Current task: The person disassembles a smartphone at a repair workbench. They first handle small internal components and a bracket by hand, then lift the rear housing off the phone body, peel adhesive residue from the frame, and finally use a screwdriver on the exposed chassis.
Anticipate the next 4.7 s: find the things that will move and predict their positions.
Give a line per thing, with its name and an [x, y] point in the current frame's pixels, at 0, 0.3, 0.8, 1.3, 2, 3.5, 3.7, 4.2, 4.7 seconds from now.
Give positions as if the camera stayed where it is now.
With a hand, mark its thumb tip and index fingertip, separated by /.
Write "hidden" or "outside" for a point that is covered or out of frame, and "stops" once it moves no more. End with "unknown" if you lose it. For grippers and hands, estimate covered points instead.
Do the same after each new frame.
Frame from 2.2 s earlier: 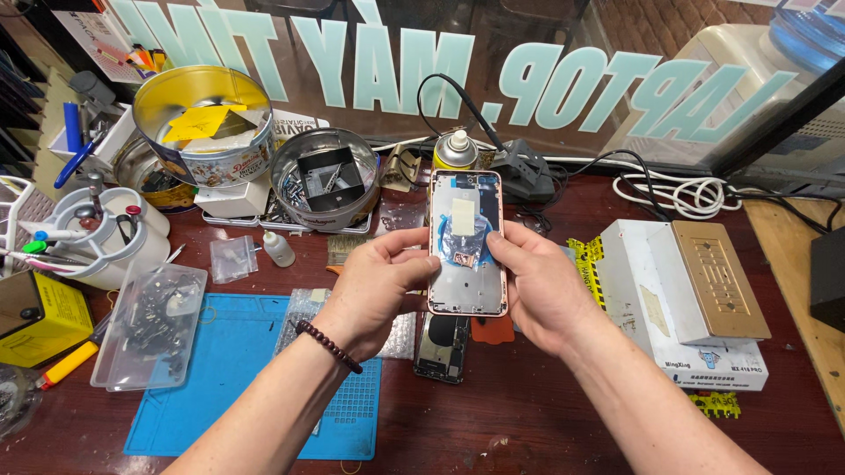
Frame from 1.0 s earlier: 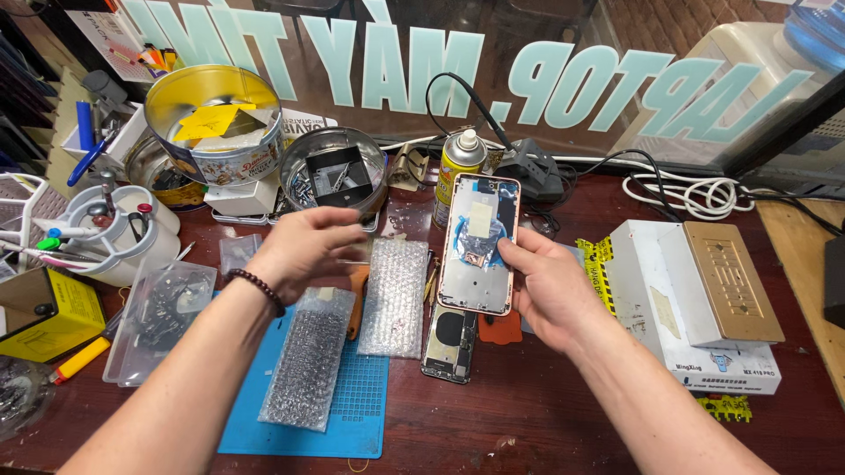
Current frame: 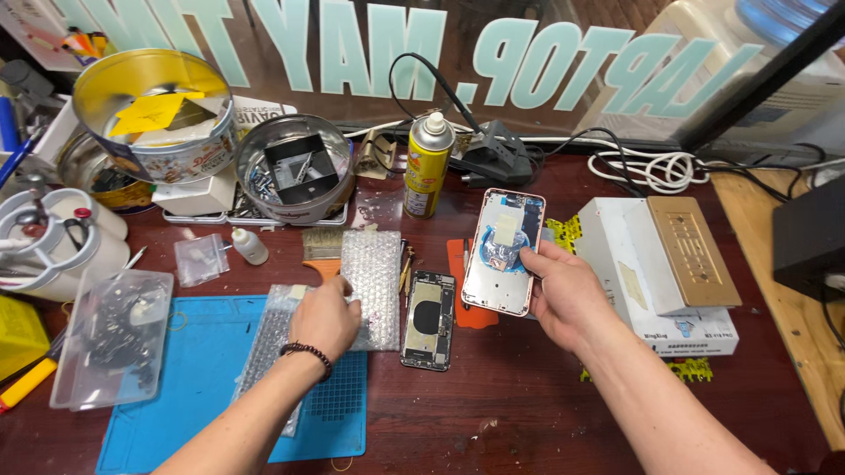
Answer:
rose-gold phone rear housing: [503, 252] [544, 281] [633, 257] [696, 245] [736, 216] [433, 264] [438, 267] [460, 268] [439, 238]
black phone chassis with charging coil: [428, 321] [428, 321] [447, 323] [624, 268] [750, 224] [271, 326] [266, 322] [292, 346] [292, 346]
empty bubble-wrap sleeve: [372, 289] [372, 289] [372, 289] [372, 289] [372, 289] [372, 289] [372, 289] [366, 297] [402, 280]
left hand: [357, 305]/[347, 294] [410, 320]/[394, 312] [404, 313]/[397, 319] [511, 267]/[504, 275] [609, 233]/[606, 241] [251, 333]/[249, 342] [247, 322]/[241, 329] [350, 255]/[335, 256] [376, 230]/[374, 228]
right hand: [526, 249]/[510, 242] [572, 280]/[553, 271] [662, 253]/[636, 242] [726, 237]/[698, 231] [762, 213]/[736, 202] [449, 258]/[439, 258] [455, 260]/[444, 259] [479, 263]/[467, 263] [461, 232]/[446, 228]

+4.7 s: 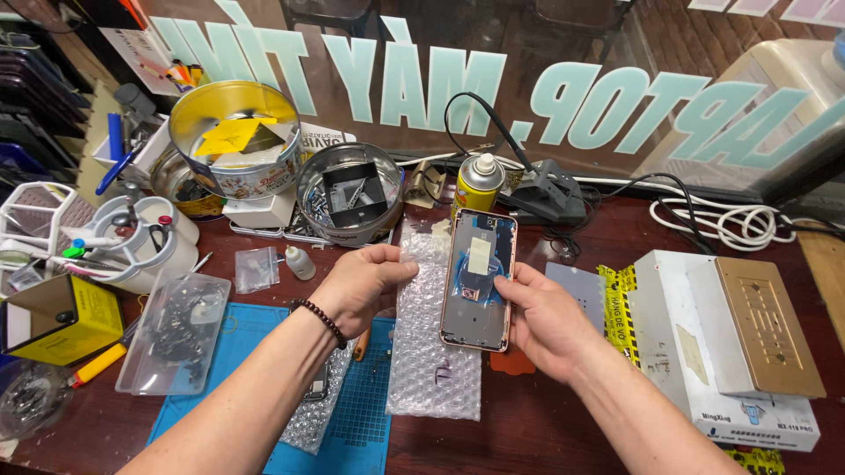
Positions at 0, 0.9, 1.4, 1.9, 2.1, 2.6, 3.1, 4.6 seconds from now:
rose-gold phone rear housing: [478, 280] [522, 181] [498, 199] [504, 205] [504, 209] [502, 212] [502, 212] [477, 276]
black phone chassis with charging coil: [316, 376] [316, 376] [316, 376] [316, 376] [316, 376] [316, 376] [316, 376] [309, 344]
empty bubble-wrap sleeve: [433, 323] [430, 323] [435, 316] [438, 325] [437, 328] [438, 327] [441, 321] [429, 354]
left hand: [415, 265]/[414, 262] [457, 311]/[463, 302] [458, 299]/[468, 292] [453, 274]/[467, 282] [449, 272]/[467, 278] [450, 273]/[463, 281] [447, 264]/[460, 273] [293, 336]/[277, 332]
right hand: [502, 277]/[487, 271] [544, 189]/[531, 176] [513, 221]/[500, 209] [516, 228]/[505, 214] [523, 218]/[507, 217] [538, 210]/[509, 217] [539, 212]/[512, 218] [500, 263]/[513, 239]

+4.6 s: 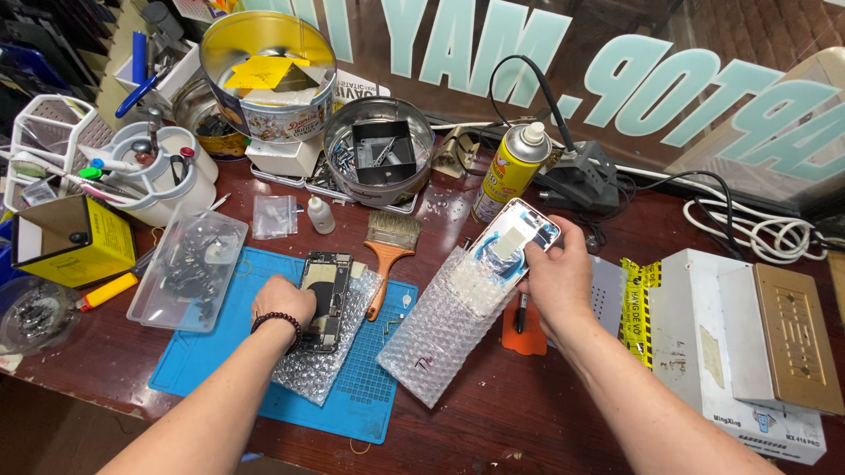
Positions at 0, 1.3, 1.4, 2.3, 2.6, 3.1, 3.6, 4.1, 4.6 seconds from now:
rose-gold phone rear housing: [502, 256] [530, 195] [540, 190] [447, 318] [457, 322] stops
black phone chassis with charging coil: [321, 302] [440, 267] [445, 269] [420, 225] [452, 191] [508, 170] [514, 158] [515, 169] [521, 154]
empty bubble-wrap sleeve: [446, 327] [421, 323] stops
left hand: [305, 292]/[288, 286] [413, 251]/[424, 251] [417, 254]/[429, 252] [385, 215]/[400, 212] [413, 183]/[434, 181] [475, 231]/[496, 218] [469, 184]/[506, 179] [470, 191]/[506, 186] [470, 182]/[507, 176]
right hand: [527, 246]/[544, 223] [563, 186]/[551, 183] [578, 183]/[566, 179] [462, 266]/[465, 260] [496, 222]/[477, 217] [533, 221]/[516, 206] [523, 252]/[525, 205] [522, 245]/[524, 229] [571, 205]/[546, 182]

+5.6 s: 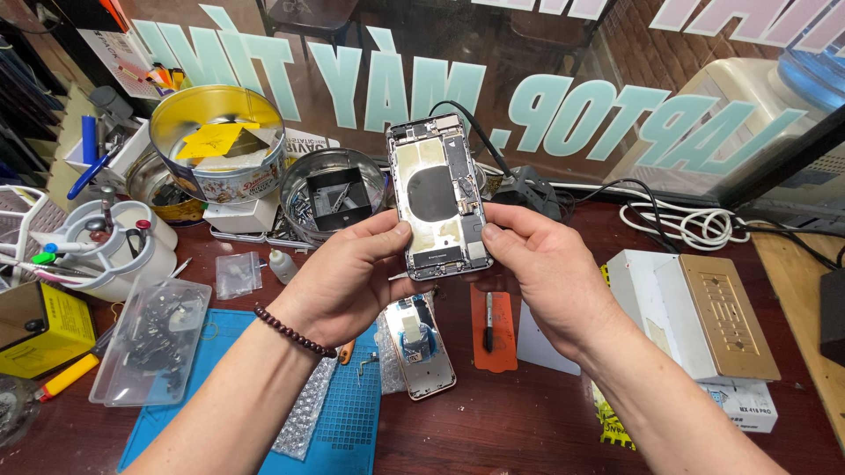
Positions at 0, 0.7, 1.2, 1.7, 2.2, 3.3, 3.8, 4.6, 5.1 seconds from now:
black phone chassis with charging coil: [438, 195] [443, 206] [442, 209] [444, 212] [444, 214] [447, 217] [460, 245] [440, 262] [443, 269]
left hand: [406, 222]/[432, 217] [414, 233]/[438, 228] [415, 235]/[439, 230] [417, 239]/[441, 237] [416, 240]/[441, 240] [426, 247]/[442, 239] [421, 228]/[427, 192] [404, 196]/[422, 174] [406, 199]/[427, 184]
right hand: [487, 226]/[466, 214] [491, 232]/[469, 219] [491, 233]/[468, 223] [494, 235]/[469, 229] [489, 237]/[461, 235] [478, 228]/[478, 210] [451, 250]/[440, 229] [432, 267]/[424, 255] [434, 271]/[427, 262]

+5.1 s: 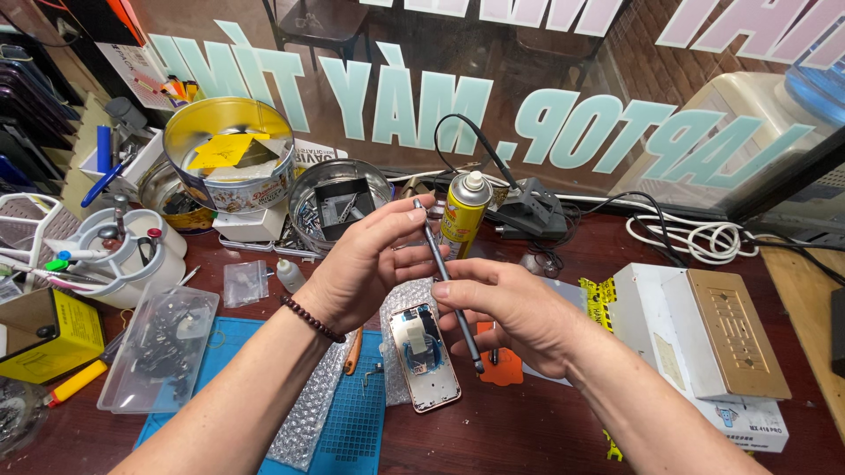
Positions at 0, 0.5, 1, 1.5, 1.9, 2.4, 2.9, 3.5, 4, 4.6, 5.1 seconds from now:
black phone chassis with charging coil: [449, 284] [451, 282] [457, 283] [460, 274] [456, 250] [466, 247] stops
left hand: [414, 215]/[434, 199] [418, 217]/[438, 205] [430, 240]/[444, 214] [428, 237]/[430, 198] [407, 225]/[412, 215] [426, 245]/[426, 216] [423, 253]/[421, 228] [430, 234]/[433, 207] [432, 236]/[434, 222] [429, 237]/[423, 222] [431, 238]/[431, 221]
right hand: [440, 287]/[433, 276] [444, 285]/[433, 282] [450, 280]/[438, 293] [442, 285]/[452, 264] [484, 245]/[487, 218] [491, 245]/[500, 209] [486, 252]/[491, 209] [496, 250]/[508, 204] [498, 252]/[512, 206] [495, 254]/[509, 208] [494, 255]/[508, 211]

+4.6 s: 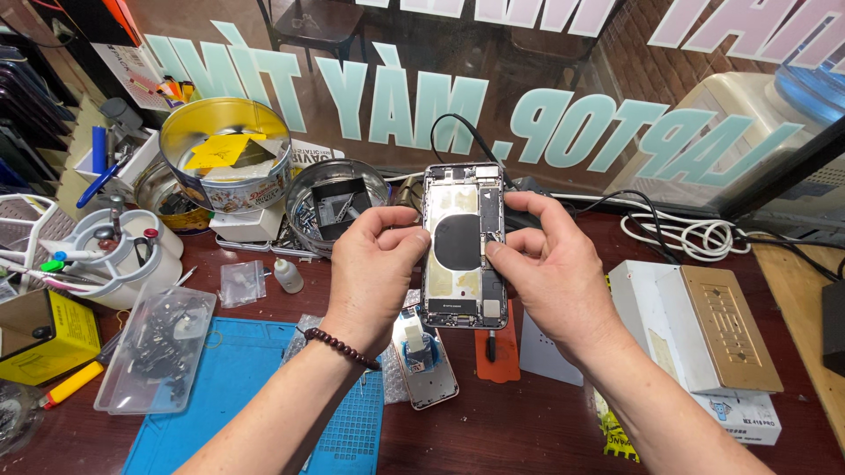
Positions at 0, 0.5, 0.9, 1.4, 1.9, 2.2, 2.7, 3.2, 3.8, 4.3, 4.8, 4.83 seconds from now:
black phone chassis with charging coil: [465, 245] [463, 247] [461, 247] [453, 248] [490, 266] [544, 310] [438, 344] stops
bubble-wrapped dark phone part with tape: [301, 338] [301, 338] [301, 338] [301, 338] [301, 338] [305, 399] [316, 379] [386, 298] [407, 276] [384, 297] stops
left hand: [425, 234]/[419, 220] [427, 235]/[427, 218] [423, 235]/[421, 220] [417, 236]/[418, 219] [445, 253]/[444, 235] [354, 345]/[318, 308] [342, 368]/[308, 301] [397, 328]/[371, 242] [405, 310]/[395, 219] [385, 335]/[385, 251] [384, 342]/[372, 250] [379, 344]/[370, 253]
right hand: [490, 250]/[503, 205] [490, 251]/[502, 208] [486, 250]/[499, 207] [480, 250]/[493, 207] [518, 269]/[532, 225] [569, 321]/[589, 286] [453, 341]/[454, 328] [425, 275]/[417, 261] [448, 256]/[446, 240] [408, 304]/[415, 290] [415, 279]/[404, 280] [421, 274]/[411, 275]

